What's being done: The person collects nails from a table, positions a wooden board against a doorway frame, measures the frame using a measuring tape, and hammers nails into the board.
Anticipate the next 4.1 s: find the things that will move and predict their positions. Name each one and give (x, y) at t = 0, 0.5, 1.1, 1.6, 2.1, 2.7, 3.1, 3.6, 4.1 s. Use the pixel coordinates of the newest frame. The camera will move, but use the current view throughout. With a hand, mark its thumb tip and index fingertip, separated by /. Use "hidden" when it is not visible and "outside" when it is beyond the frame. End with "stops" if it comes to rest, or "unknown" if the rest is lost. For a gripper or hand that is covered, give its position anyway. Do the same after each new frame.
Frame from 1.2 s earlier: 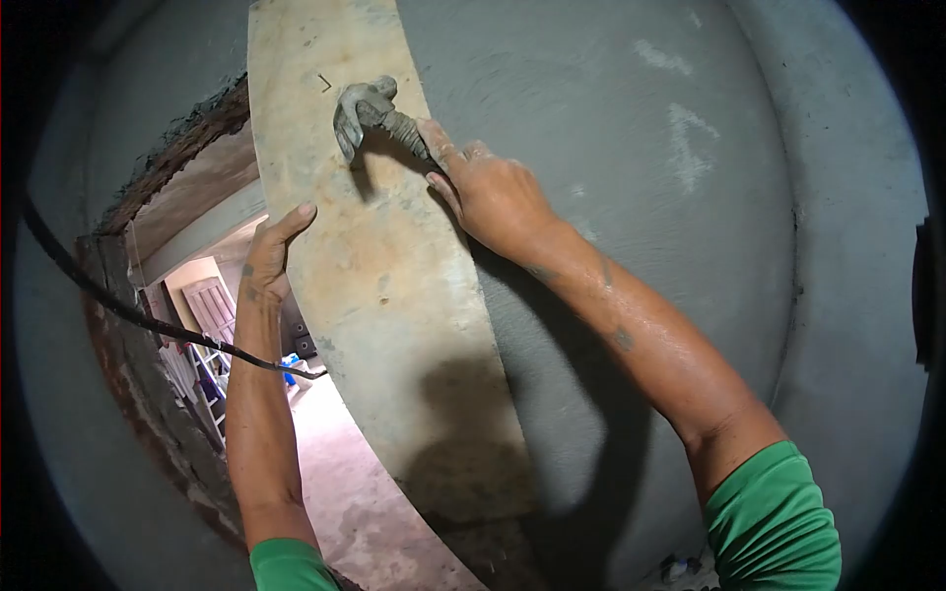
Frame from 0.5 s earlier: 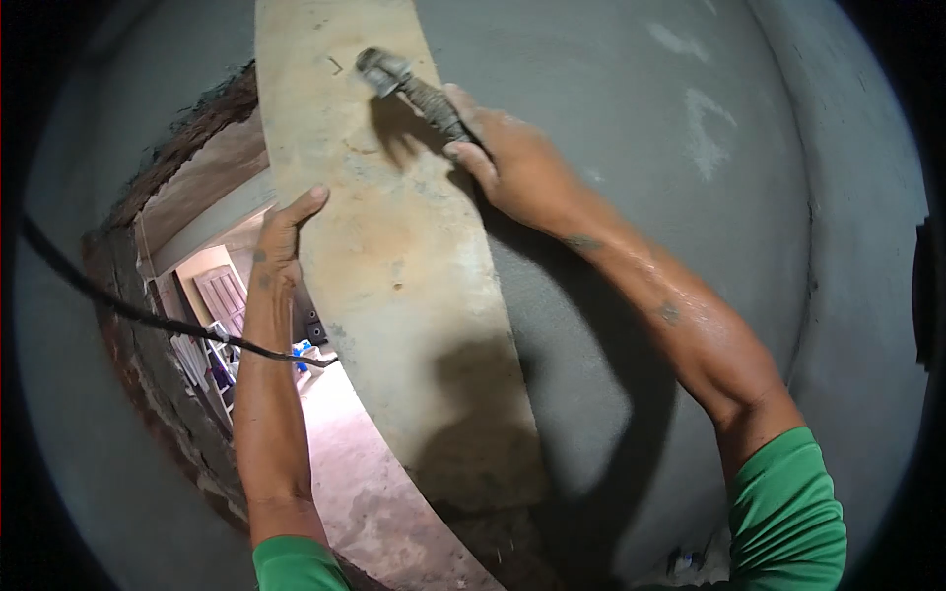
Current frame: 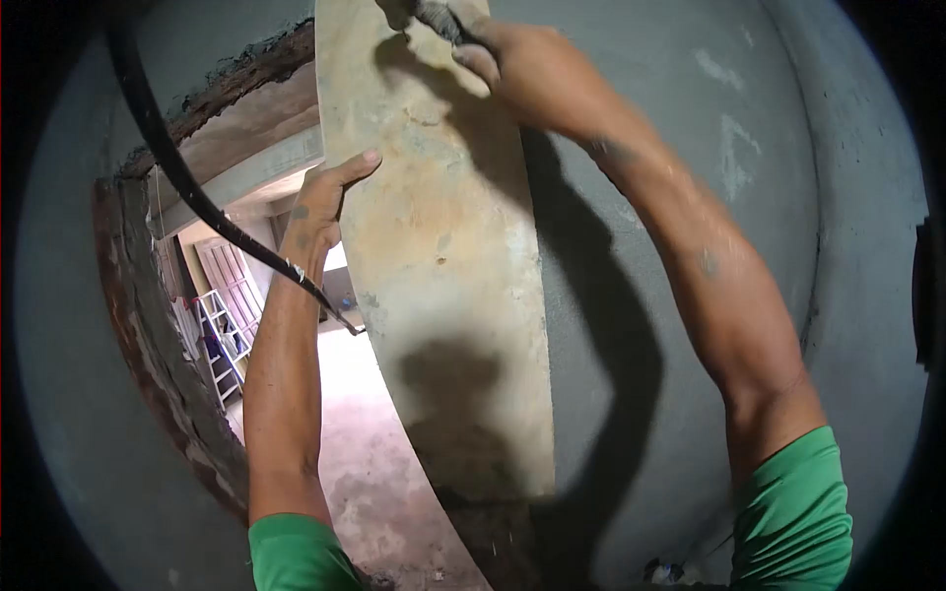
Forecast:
cement-covered claw hammer: (440, 21) (463, 15) (484, 176) (533, 94) (440, 13) (470, 5) (571, 88) (640, 476) (623, 153)
right hand: (461, 61)/(455, 36) (481, 53)/(489, 34) (511, 240)/(509, 154) (555, 137)/(553, 96) (458, 45)/(456, 21) (459, 22)/outside (585, 130)/(590, 72) (635, 507)/(637, 469) (642, 197)/(640, 130)

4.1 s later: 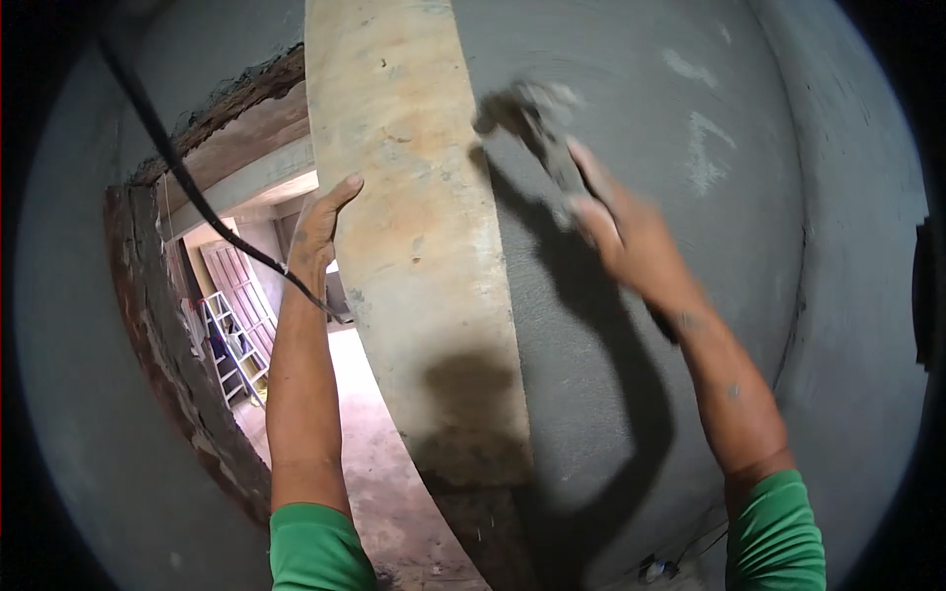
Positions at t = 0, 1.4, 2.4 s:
cement-covered claw hammer: (559, 165) hidden (551, 539)

